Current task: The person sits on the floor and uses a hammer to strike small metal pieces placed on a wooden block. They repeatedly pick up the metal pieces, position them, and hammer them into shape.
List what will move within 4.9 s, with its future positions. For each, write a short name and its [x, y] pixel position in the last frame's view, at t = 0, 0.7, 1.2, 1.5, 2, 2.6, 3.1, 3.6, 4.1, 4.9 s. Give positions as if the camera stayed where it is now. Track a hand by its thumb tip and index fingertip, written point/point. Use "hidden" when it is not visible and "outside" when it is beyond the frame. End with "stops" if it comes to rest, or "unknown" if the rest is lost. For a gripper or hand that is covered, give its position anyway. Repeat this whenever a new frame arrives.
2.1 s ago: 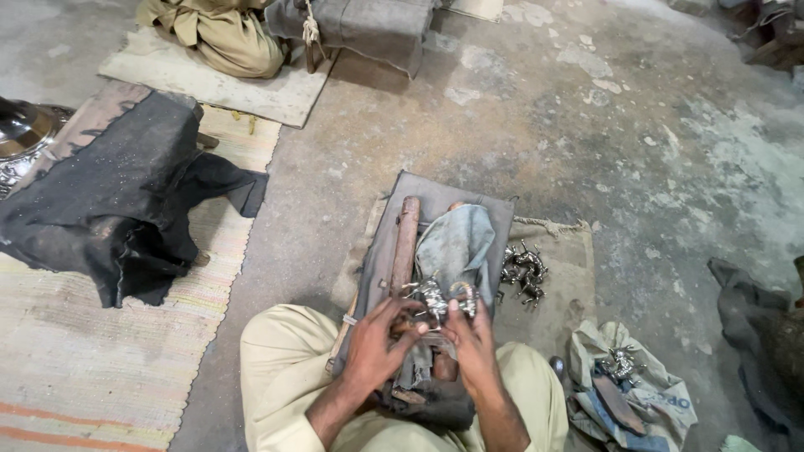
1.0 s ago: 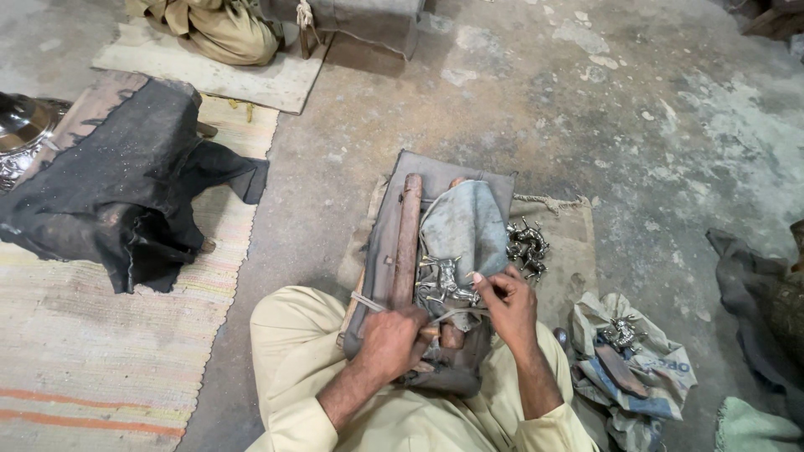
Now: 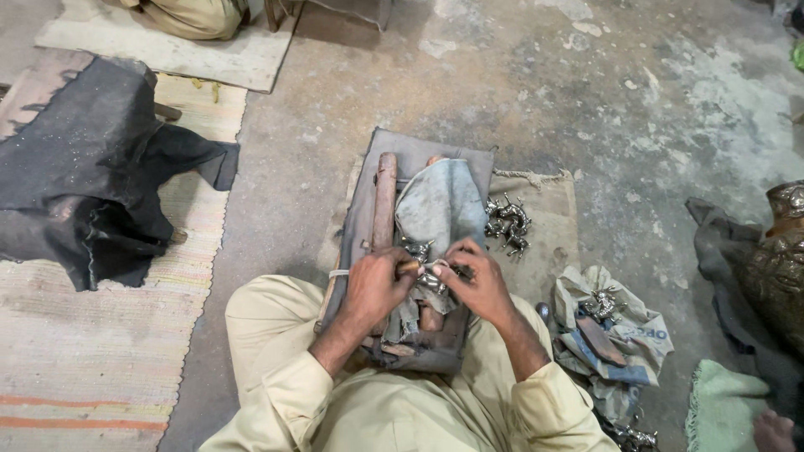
small chisel with orange-brown handle: [408, 266] [432, 321] [414, 317] [386, 302] [406, 306] [444, 333] [431, 323] [366, 248] [372, 250] [360, 256]
thin gray abrasive strip: [344, 272] [370, 288] [433, 301] [426, 298] [434, 295] [373, 293] [361, 290] [402, 282] [405, 276] [401, 285]
left hand: [415, 273]/[409, 260] [429, 326]/[439, 312] [417, 318]/[420, 301] [389, 310]/[391, 294] [412, 314]/[416, 301] [435, 333]/[442, 318] [429, 327]/[423, 313] [375, 258]/[365, 246] [383, 257]/[378, 249] [375, 250]/[366, 256]
right hand: [443, 269]/[446, 266] [452, 276]/[448, 286] [461, 285]/[453, 292] [461, 287]/[453, 295] [452, 286]/[455, 293] [446, 280]/[446, 288] [455, 273]/[446, 285] [440, 275]/[436, 287] [431, 275]/[430, 287] [445, 280]/[438, 291]

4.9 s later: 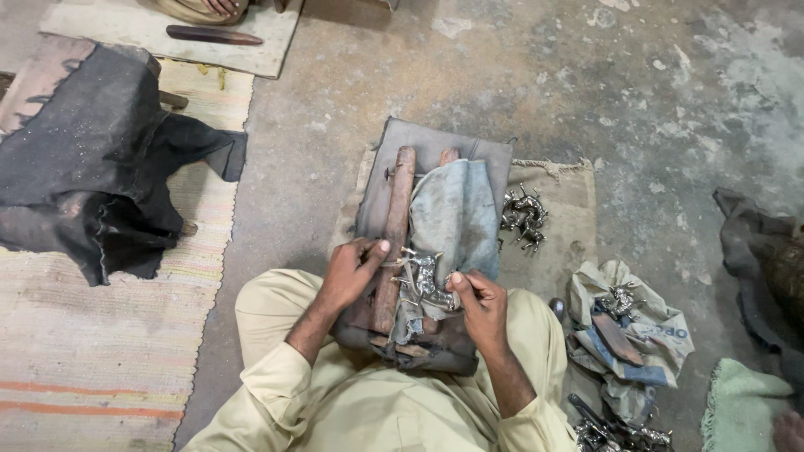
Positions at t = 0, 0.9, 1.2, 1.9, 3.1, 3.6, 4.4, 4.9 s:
dark wooden mallet stick: [558, 309] [558, 309] [558, 309] [558, 309] [559, 344] [571, 341] [514, 195] [513, 209]
small chisel with orange-brown handle: [371, 249] [375, 251] [380, 253] [344, 248] [365, 235] [403, 227] [423, 229] [422, 230]
thin gray abrasive strip: [412, 279] [412, 282] [411, 282] [376, 267] hidden hidden hidden hidden
left hand: [386, 243]/[376, 249] [391, 249]/[384, 254] [396, 251]/[390, 254] [349, 254]/[356, 241] [379, 248]/[380, 237] [413, 247]/[406, 229] [427, 247]/[416, 219] [426, 247]/[415, 223]
right hand: [456, 275]/[450, 286] [454, 282]/[447, 288] [456, 282]/[449, 287] [555, 326]/[557, 314] [542, 372]/[524, 366] [559, 358]/[566, 350] [513, 218]/[508, 193] [502, 224]/[497, 197]

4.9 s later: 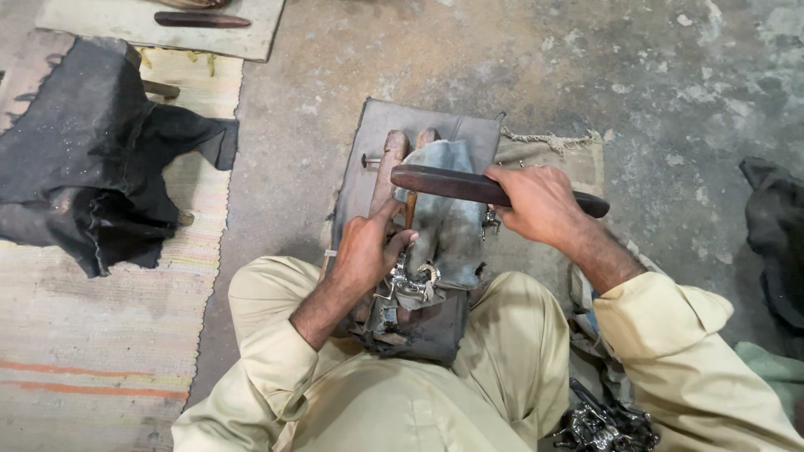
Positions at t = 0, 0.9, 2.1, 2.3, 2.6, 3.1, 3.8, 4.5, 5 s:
dark wooden mallet stick: [498, 191] [489, 192] [504, 207] [506, 214] [502, 185] [498, 214] [502, 220] [511, 201] [524, 220]
small chisel with orange-brown handle: [410, 215] [410, 218] [419, 222] [420, 223] [407, 223] [406, 223] [396, 241] [404, 237] [409, 239]
left hand: [413, 232]/[402, 208] [414, 236]/[407, 209] [416, 239]/[414, 211] [415, 242]/[415, 214] [407, 243]/[402, 214] [406, 242]/[400, 213] [402, 248]/[392, 228] [403, 251]/[400, 226] [405, 251]/[401, 230]
right hand: [494, 206]/[489, 178] [486, 206]/[489, 185] [509, 219]/[505, 195] [511, 228]/[505, 197] [483, 204]/[494, 194] [506, 228]/[495, 194] [500, 230]/[490, 200] [508, 211]/[511, 184] [529, 226]/[515, 201]

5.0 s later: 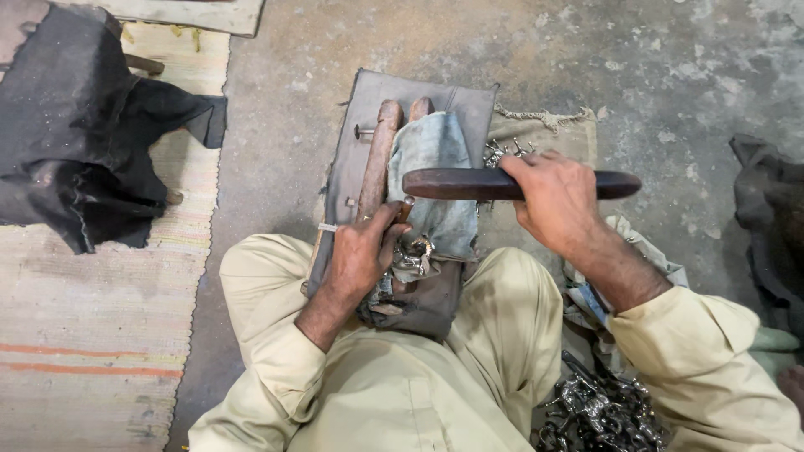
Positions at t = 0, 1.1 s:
dark wooden mallet stick: [519, 185] [509, 160]
small chisel with orange-brown handle: [403, 213] [381, 227]
left hand: [399, 226]/[395, 204] [395, 228]/[377, 218]
right hand: [523, 199]/[509, 173] [489, 165]/[477, 148]

